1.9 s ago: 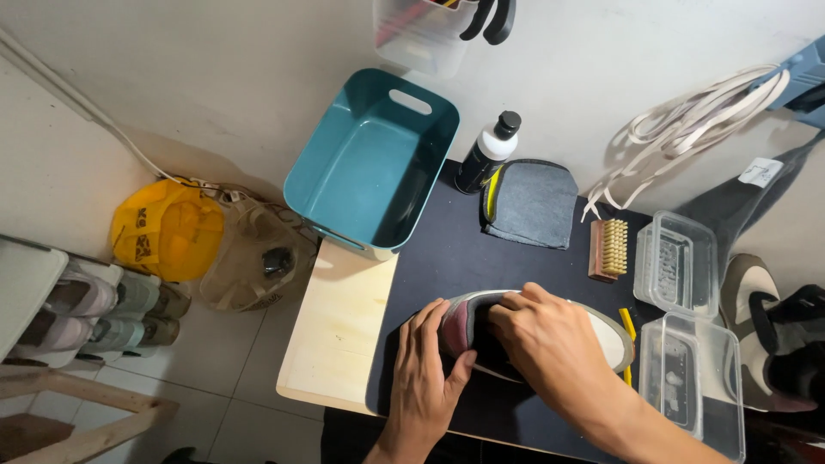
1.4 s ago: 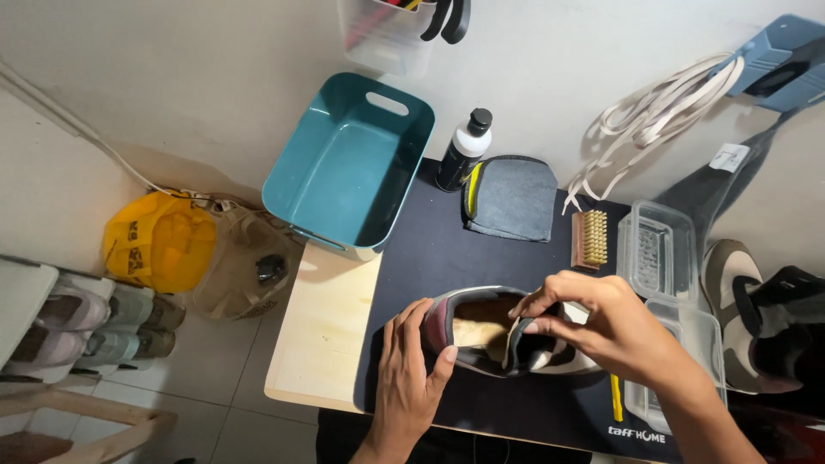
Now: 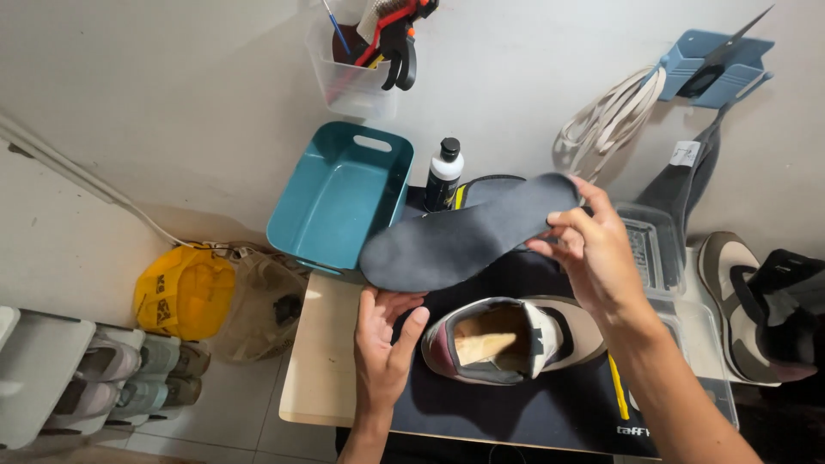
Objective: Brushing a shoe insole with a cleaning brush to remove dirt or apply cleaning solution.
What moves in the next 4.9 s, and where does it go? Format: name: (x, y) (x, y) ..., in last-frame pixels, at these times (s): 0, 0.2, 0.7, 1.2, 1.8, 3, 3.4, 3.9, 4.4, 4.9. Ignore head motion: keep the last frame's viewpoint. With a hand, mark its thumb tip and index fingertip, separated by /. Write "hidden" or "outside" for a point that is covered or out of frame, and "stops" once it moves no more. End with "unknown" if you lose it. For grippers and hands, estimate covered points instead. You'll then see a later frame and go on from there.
black shoe insole: (469, 237) (455, 242) (454, 251) (440, 302) (390, 260) (342, 245) (344, 243) (347, 245) stops
wooden brush with yellow bristles: (571, 240) (571, 240) (571, 240) (571, 240) (571, 240) (572, 242) (710, 238) (641, 243) (643, 247) (649, 251)
left hand: (422, 311)/(405, 290) (413, 282)/(387, 237) (396, 297)/(452, 270) (377, 258)/(465, 242) (328, 224)/(394, 192) (286, 206)/(349, 173) (282, 208)/(342, 172) (299, 204)/(357, 176) (308, 206)/(363, 179) (311, 206)/(363, 180)
right hand: (554, 218)/(562, 178) (529, 270)/(521, 228) (504, 300)/(504, 259) (445, 427)/(450, 383) (613, 299)/(619, 290) (570, 267)/(608, 228) (741, 213)/(736, 212) (641, 249)/(679, 206) (643, 258)/(657, 234) (647, 261)/(656, 238)

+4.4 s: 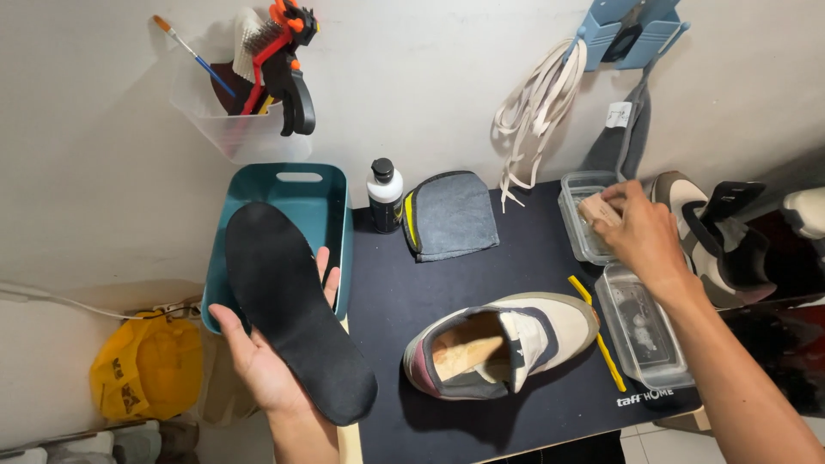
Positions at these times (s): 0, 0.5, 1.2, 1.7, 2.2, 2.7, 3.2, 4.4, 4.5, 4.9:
black shoe insole: (295, 316) (295, 314) (292, 310) (295, 310) (310, 325) (342, 336) (341, 344) (453, 356) (480, 348) (527, 366)
wooden brush with yellow bristles: (598, 215) (606, 216) (614, 218) (537, 229) (294, 279) (232, 363) (196, 390) (538, 248) (552, 265) (552, 278)
left hand: (228, 290)/(288, 233) (231, 290)/(289, 233) (231, 290)/(284, 237) (211, 295)/(282, 249) (216, 300)/(293, 263) (268, 311)/(308, 283) (267, 327)/(287, 296) (388, 319)/(474, 291) (420, 301)/(496, 271) (496, 290)/(551, 281)
right hand: (600, 226)/(608, 198) (605, 228)/(608, 201) (616, 214)/(630, 195) (568, 230)/(580, 177) (319, 242)/(306, 222) (296, 326)/(256, 309) (275, 343)/(229, 328) (585, 192)/(552, 157) (589, 214)/(575, 178) (557, 274)/(542, 241)

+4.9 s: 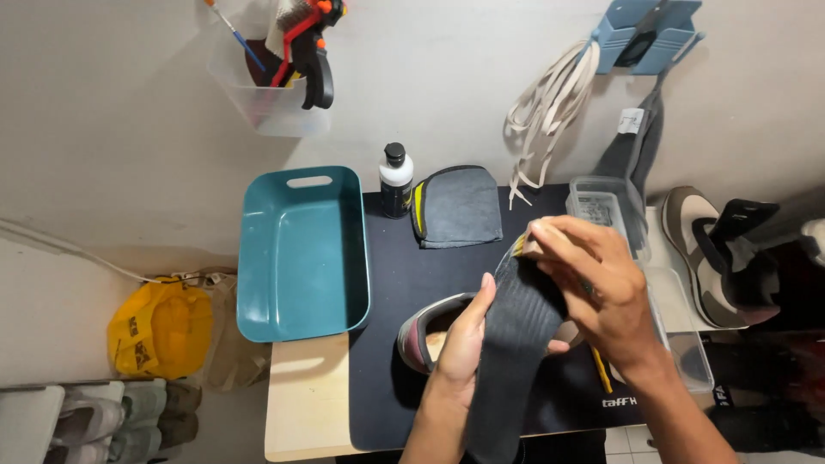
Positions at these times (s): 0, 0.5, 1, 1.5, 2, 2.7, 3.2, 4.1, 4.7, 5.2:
black shoe insole: (513, 351) (511, 332) (507, 340) (504, 341) (496, 345) (500, 312) (504, 323) (492, 291) (489, 279) (494, 264)
wooden brush with yellow bristles: (531, 249) (522, 261) (603, 239) (518, 267) (501, 268) (507, 260) (510, 255) (537, 389) (565, 291) (503, 322)
left hand: (491, 276)/(546, 273) (496, 278)/(532, 271) (481, 278)/(542, 288) (495, 267)/(527, 256) (484, 273)/(503, 266) (464, 246)/(484, 231) (472, 254)/(520, 250) (458, 255)/(505, 238) (473, 260)/(541, 246) (460, 248)/(546, 252)
right hand: (549, 263)/(536, 229) (534, 278)/(525, 247) (613, 261)/(634, 214) (535, 287)/(526, 246) (513, 290)/(501, 263) (502, 338)/(479, 311) (517, 269)/(514, 241) (535, 387)/(534, 351) (575, 279)/(600, 249) (498, 322)/(509, 290)

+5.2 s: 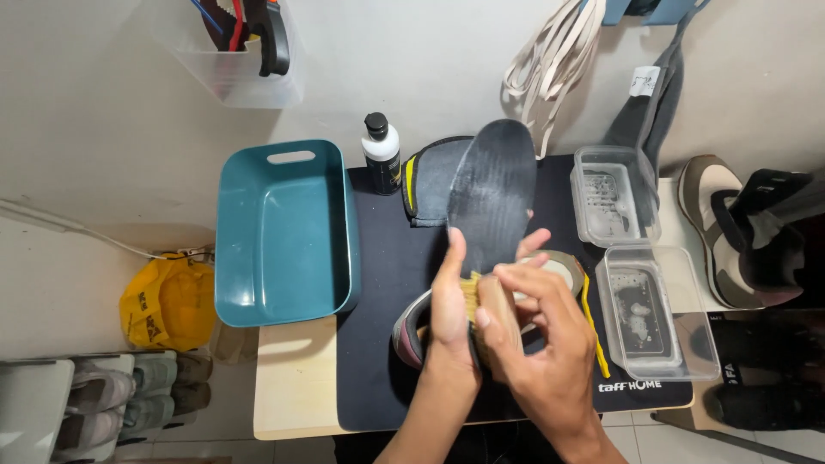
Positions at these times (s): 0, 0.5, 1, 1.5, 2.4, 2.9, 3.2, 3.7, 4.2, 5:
black shoe insole: (487, 247) (504, 265) (471, 253) (479, 262) (473, 268) (480, 283) (480, 304) (482, 312) stops
wooden brush with yellow bristles: (491, 313) (501, 272) (555, 354) (516, 262) (660, 316) (685, 318) (690, 308) (480, 233) (522, 212) (536, 217)
left hand: (451, 230)/(544, 234) (464, 248)/(525, 236) (422, 238)/(499, 221) (449, 255)/(506, 237) (425, 256)/(493, 245) (429, 254)/(505, 235) (428, 256)/(507, 237) (439, 253)/(496, 230) (466, 249)/(539, 238) (470, 251)/(524, 235)
right hand: (486, 313)/(499, 278) (494, 260)/(514, 229) (561, 340)/(570, 302) (512, 248)/(534, 223) (648, 311)/(672, 288) (673, 311)/(704, 287) (680, 301)/(717, 270) (484, 249)/(489, 210) (521, 222)/(532, 180) (527, 215)/(545, 172)

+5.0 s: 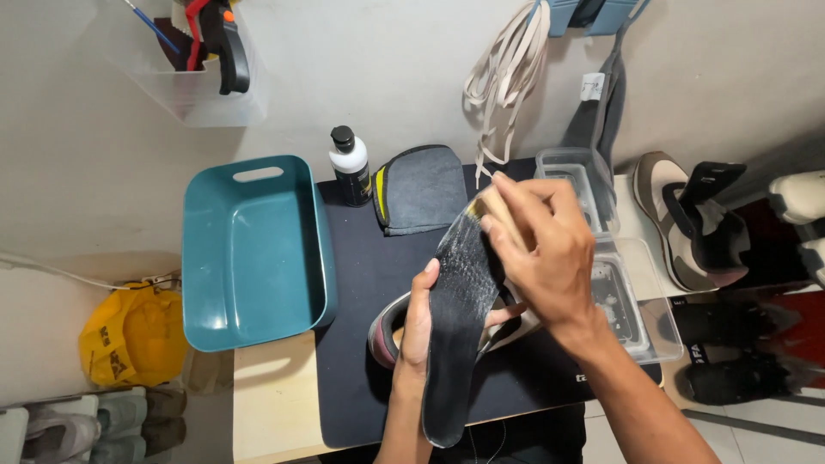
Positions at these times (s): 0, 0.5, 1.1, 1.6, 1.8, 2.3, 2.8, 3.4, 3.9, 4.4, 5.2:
wooden brush with yellow bristles: (498, 219) (513, 212) (466, 219) (461, 237) (510, 188) (524, 186) (484, 202) (465, 225) (450, 241) (440, 256) (454, 311)
left hand: (439, 257)/(489, 237) (439, 269)/(492, 254) (457, 289)/(490, 271) (451, 289)/(490, 258) (441, 287)/(500, 273) (446, 287)/(515, 300) (454, 276)/(507, 273) (419, 251)/(490, 235) (418, 252)/(472, 249) (417, 252)/(493, 284) (401, 241)/(492, 250)
right hand: (490, 218)/(502, 176) (501, 213)/(518, 171) (479, 236)/(468, 197) (483, 246)/(460, 222) (525, 199)/(515, 169) (539, 201)/(537, 163) (507, 217)/(494, 182) (483, 243)/(472, 210) (472, 257)/(451, 227) (457, 270)/(441, 238) (439, 313)/(439, 271)

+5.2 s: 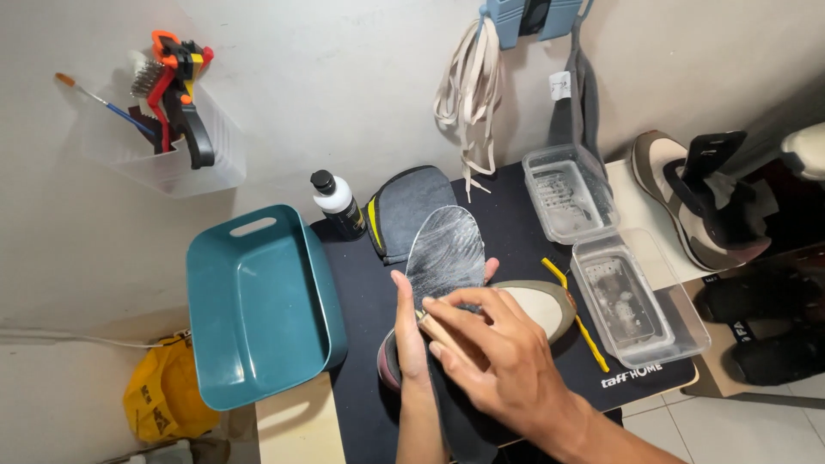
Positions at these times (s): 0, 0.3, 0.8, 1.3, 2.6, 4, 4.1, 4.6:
wooden brush with yellow bristles: (450, 339) (453, 317) (465, 366) (442, 366) (434, 339) (450, 299) (457, 296) (450, 287)
left hand: (394, 271)/(488, 264) (394, 278)/(493, 261) (400, 270)/(437, 228) (394, 270)/(488, 258) (387, 274)/(482, 255) (408, 266)/(457, 280) (410, 270)/(473, 269) (410, 265)/(458, 266)
right hand: (436, 342)/(428, 300) (440, 313)/(439, 284) (448, 368)/(452, 335) (424, 369)/(427, 337) (418, 348)/(420, 309) (433, 302)/(443, 271) (441, 293)/(455, 265) (434, 289)/(445, 260)

